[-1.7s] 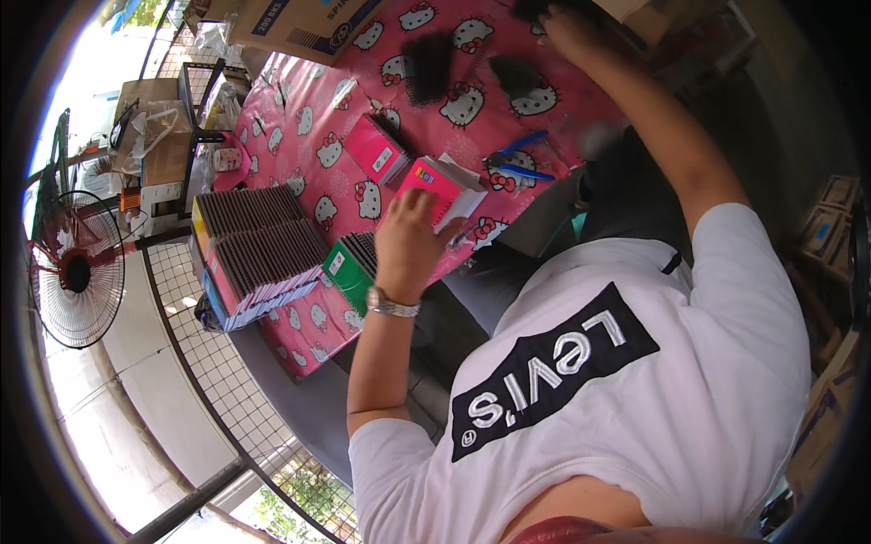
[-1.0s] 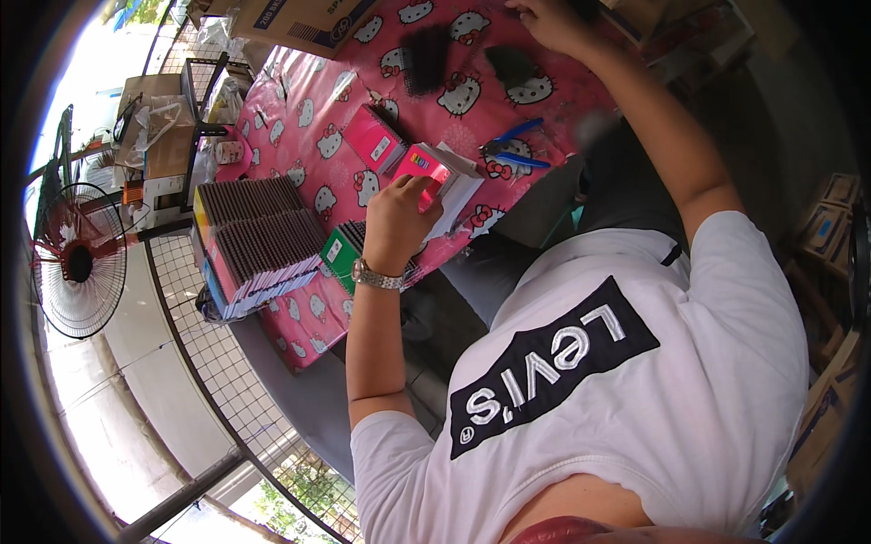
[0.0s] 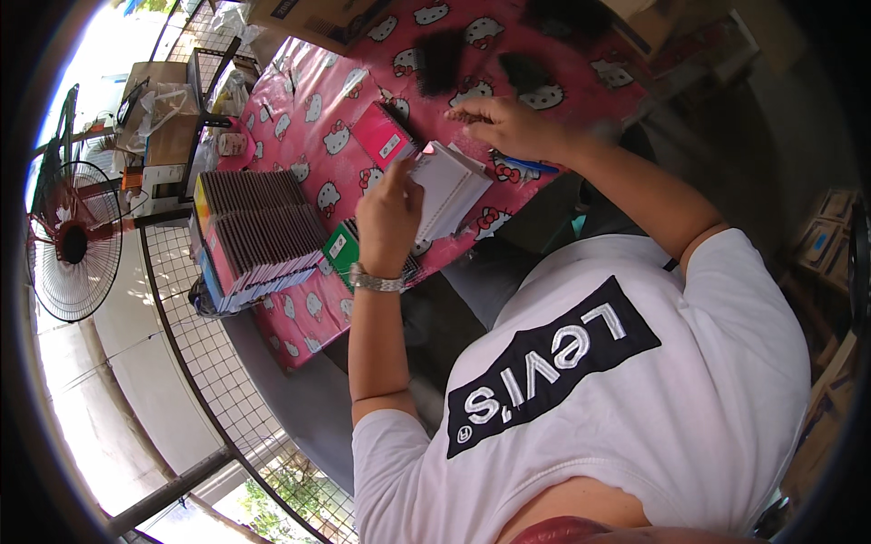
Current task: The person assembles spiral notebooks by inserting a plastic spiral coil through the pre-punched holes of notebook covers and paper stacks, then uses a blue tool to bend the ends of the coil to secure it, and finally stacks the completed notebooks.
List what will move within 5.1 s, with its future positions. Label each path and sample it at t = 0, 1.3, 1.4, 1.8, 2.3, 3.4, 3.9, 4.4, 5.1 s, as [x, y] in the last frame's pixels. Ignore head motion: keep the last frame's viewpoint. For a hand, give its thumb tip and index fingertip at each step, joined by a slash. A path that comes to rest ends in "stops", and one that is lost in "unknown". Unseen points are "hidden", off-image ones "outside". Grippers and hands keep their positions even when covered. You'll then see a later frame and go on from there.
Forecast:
dark green rubber pad: [524, 71] [524, 71] [524, 71] [524, 71] hidden [418, 154] [402, 157] [520, 84] [520, 84]
pink notebook: [408, 180] [439, 176] [441, 179] [446, 187] [449, 195] [422, 196] [408, 197] [412, 171] [408, 164]
black spiral coil: [449, 118] [434, 145] [434, 148] [451, 164] [487, 138] [444, 182] [418, 180] [395, 159] [393, 154]
left hand: [412, 186]/[410, 163] [411, 182]/[405, 166] [410, 183]/[407, 166] [414, 182]/[408, 165] [419, 186]/[412, 169] [432, 187]/[409, 170] [405, 187]/[388, 177] [382, 195]/[377, 187] [389, 185]/[379, 184]
right hand: [463, 136]/[448, 123] [440, 153]/[418, 149] [442, 158]/[421, 156] [439, 167]/[429, 158] [485, 106]/[470, 92] [431, 148]/[415, 153] [407, 159]/[397, 163] [510, 157]/[497, 120] [518, 171]/[508, 136]

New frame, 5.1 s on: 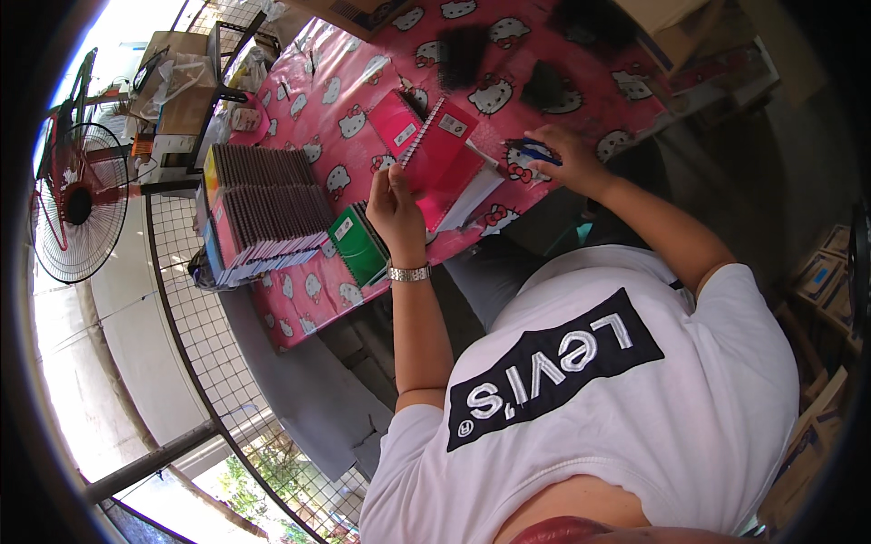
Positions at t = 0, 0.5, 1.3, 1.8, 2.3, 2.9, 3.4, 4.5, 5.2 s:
blue-handled pliers: [532, 150] [448, 198] [424, 187] [514, 158] [528, 154] stops
dark green rubber pad: [543, 86] [543, 86] [543, 86] [543, 86] [543, 86] [543, 86] [543, 86] [543, 86] [471, 123]
pink notebook: [435, 144] [438, 144] [446, 133] [382, 128] [398, 120] stops
pink notebook: [442, 194] [442, 194] [442, 194] [442, 194] [442, 194] [452, 162] [443, 173] stops
black spiral coil: [422, 133] [418, 137] [430, 125] [399, 119] [414, 109] stops
black spiral coil: hidden hidden hidden hidden hidden hidden [446, 152] [448, 163] [472, 164]
left hand: [405, 169]/[395, 167] [406, 172]/[390, 167] [397, 180]/[393, 166] [372, 153]/[370, 156] [382, 146]/[373, 153] [459, 185]/[457, 167] [425, 169]/[422, 153] [444, 174]/[435, 152] [455, 178]/[436, 163]
right hand: [533, 170]/[527, 135] [467, 216]/[443, 177] [438, 201]/[426, 171] [518, 161]/[513, 134] [579, 38]/[579, 30] [571, 15]/[572, 8] [458, 173]/[449, 144] [454, 168]/[443, 147] [465, 142]/[450, 151]

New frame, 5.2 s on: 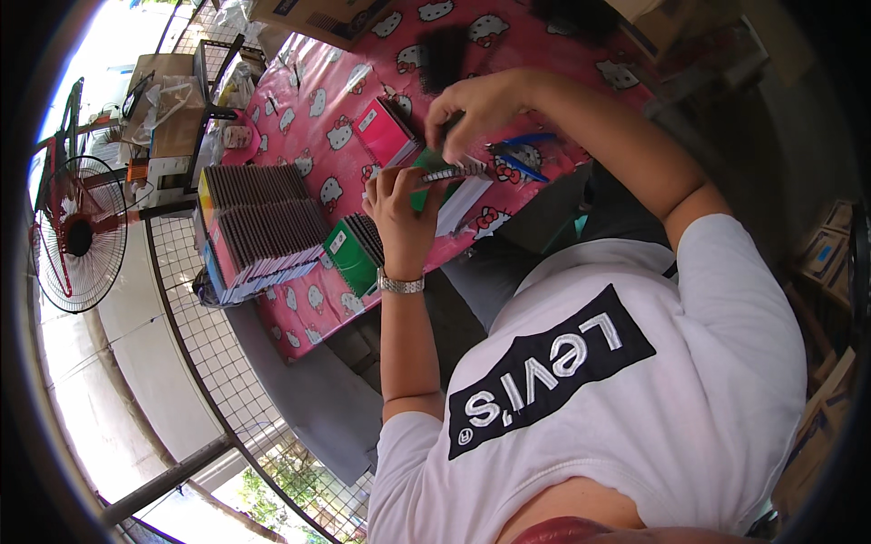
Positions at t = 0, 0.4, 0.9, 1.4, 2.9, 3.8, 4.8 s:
blue-handled pliers: [514, 152] [514, 152] [514, 152] [514, 152] [514, 152] [512, 144] [478, 143]
dark green rubber pad: [446, 133] [422, 154] [403, 154] [412, 88] [401, 167] [521, 78] [521, 78]
pink notebook: [430, 184] [427, 182] [429, 171] [428, 170] [432, 174] [423, 152] [365, 138]
black spiral coil: [456, 171] [449, 170] [441, 161] [437, 153] [435, 165] [410, 139] [362, 126]
left hand: [441, 186]/[420, 172] [438, 184]/[416, 168] [410, 187]/[389, 173] [402, 183]/[390, 175] [415, 185]/[402, 172] [390, 182]/[389, 176] [328, 143]/[332, 134]
right hand: [445, 151]/[432, 160] [435, 148]/[419, 154] [407, 158]/[398, 157] [422, 112]/[423, 87] [422, 159]/[412, 156] [515, 160]/[508, 123] [485, 165]/[475, 133]

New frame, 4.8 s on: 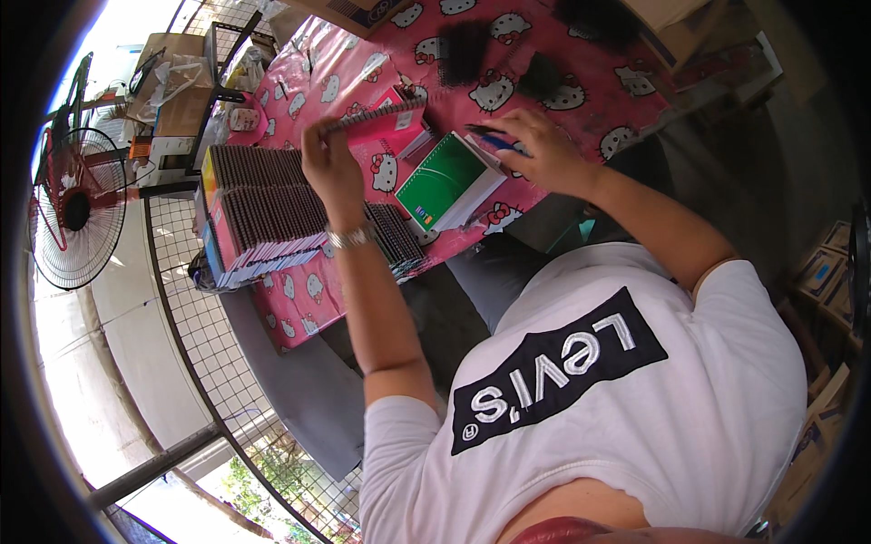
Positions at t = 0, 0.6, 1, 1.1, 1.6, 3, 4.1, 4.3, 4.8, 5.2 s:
blue-handled pliers: [495, 139] [534, 153] stops
green notebook: [440, 181] [440, 181] [440, 181] [440, 181] [452, 181] [458, 172] [450, 178] [453, 184] stops
stack of unbound notebooks: [457, 189] [457, 189] [457, 189] [457, 189] [463, 187] [476, 197] stops
black spiral coil: [378, 113] [406, 117] [409, 108] [409, 108] [409, 108] hidden hidden hidden hidden hidden
black spiral coil: hidden hidden hidden hidden hidden [496, 134] [461, 159] [462, 152] [460, 164] [464, 169]
left hand: [342, 129]/[346, 119] [397, 123]/[374, 108] [420, 121]/[410, 112] [412, 130]/[424, 141] [405, 161]/[450, 172] [458, 202]/[458, 182] [437, 172]/[433, 151] [447, 179]/[442, 165] [452, 175]/[442, 165] [458, 180]/[447, 161]
right hand: [500, 161]/[491, 129] [581, 41]/[583, 29] [588, 22]/[587, 15] [554, 33]/[555, 32] [475, 158]/[478, 185] [496, 158]/[494, 166] [474, 180]/[466, 132] [480, 155]/[457, 137] [487, 159]/[462, 156] [479, 172]/[455, 148]

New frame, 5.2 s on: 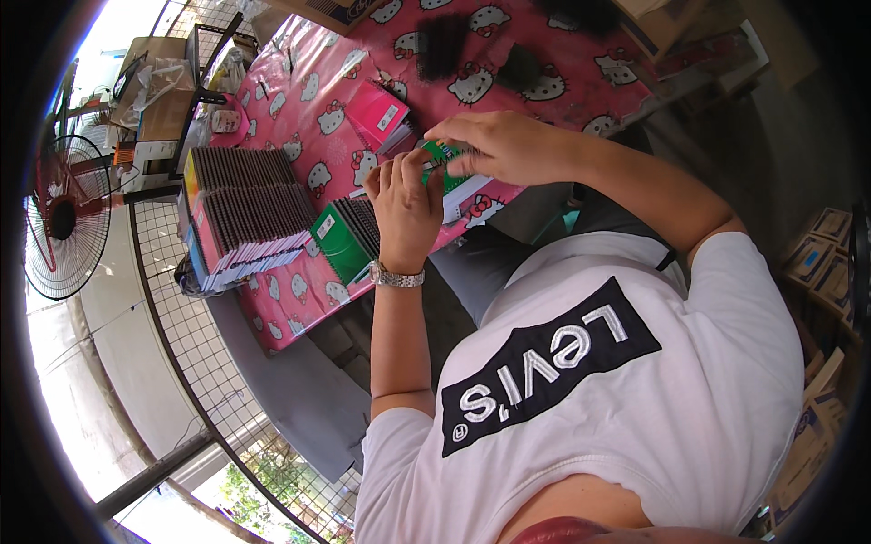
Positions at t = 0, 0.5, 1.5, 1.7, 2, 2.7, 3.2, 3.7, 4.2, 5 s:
blue-handled pliers: [514, 143] [514, 143] [514, 143] [514, 143] [514, 143] [514, 143] [515, 117] [418, 197] [481, 121] [495, 144]
dark green rubber pad: [520, 68] [493, 67] [437, 140] [435, 139] [421, 125] [508, 72] [523, 65] stops
green notebook: [430, 171] [421, 177] [427, 174] [427, 173] [438, 167] [438, 151] [417, 141] [418, 138] [344, 109] [364, 117]
black spiral coil: [442, 159] [444, 167] [438, 157] [439, 157] [443, 151] [429, 137] [402, 133] [404, 131] [361, 97] [378, 104]
left hand: [437, 171]/[426, 152] [431, 173]/[424, 156] [442, 167]/[418, 152] [443, 168]/[418, 153] [424, 168]/[404, 152] [402, 165]/[393, 154] [388, 167]/[382, 160] [391, 181]/[382, 162] [351, 129]/[351, 131] [364, 146]/[358, 148]
right hand: [457, 162]/[433, 139] [489, 92]/[484, 69] [446, 125]/[418, 132] [455, 144]/[426, 135] [434, 133]/[416, 137] [504, 90]/[494, 63] [510, 145]/[508, 104] [441, 210]/[415, 172] [488, 133]/[486, 108] [391, 122]/[396, 120]

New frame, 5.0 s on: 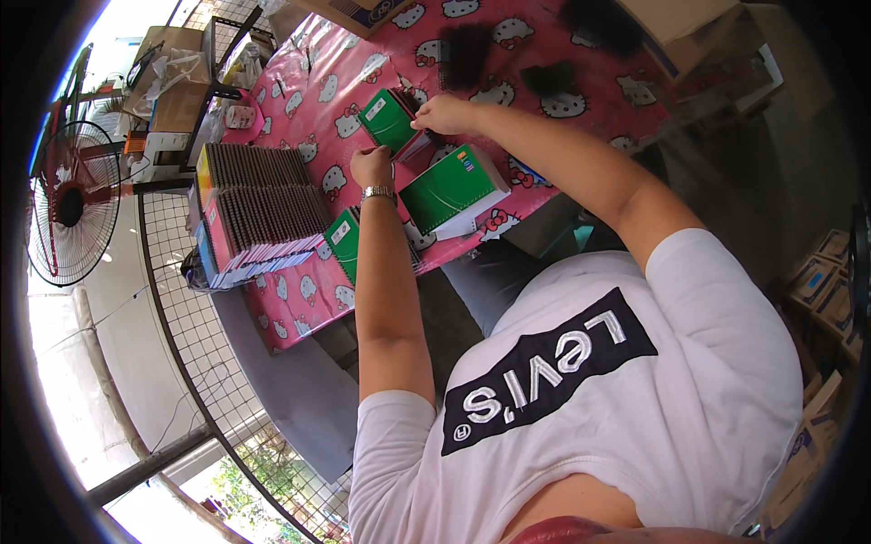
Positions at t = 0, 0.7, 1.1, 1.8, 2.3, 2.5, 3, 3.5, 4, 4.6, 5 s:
green notebook: [388, 120] [390, 118] [383, 125] [333, 248] stops
green notebook: [448, 189] [448, 189] [448, 189] [448, 189] [448, 189] [448, 189] [446, 180] [449, 171] [449, 169] [442, 174] [441, 173]
stack of pink spiral notebooks: [411, 136] [410, 130] [404, 133] [359, 250] stops
black spiral coil: [403, 107] [406, 107] [397, 108] [351, 231] [347, 236] stops
black spiral coil: hidden hidden hidden hidden hidden hidden hidden hidden [522, 134] [485, 178] [476, 180]
left hand: [385, 148]/[378, 149] [382, 133]/[383, 133] [376, 131]/[379, 130] [323, 258]/[330, 254] [319, 249]/[331, 246] [304, 258]/[303, 253] [473, 205]/[475, 186] [473, 201]/[479, 183] [470, 194]/[479, 181] [453, 188]/[450, 174] [459, 190]/[454, 178]
right hand: [414, 126]/[419, 124] [407, 115]/[420, 114] [388, 114]/[396, 116] [350, 247]/[370, 225] [323, 251]/[358, 211] [473, 53]/[469, 46] [587, 36]/[593, 31] [563, 56]/[552, 49] [543, 136]/[518, 124] [501, 194]/[485, 171] [496, 192]/[479, 173]

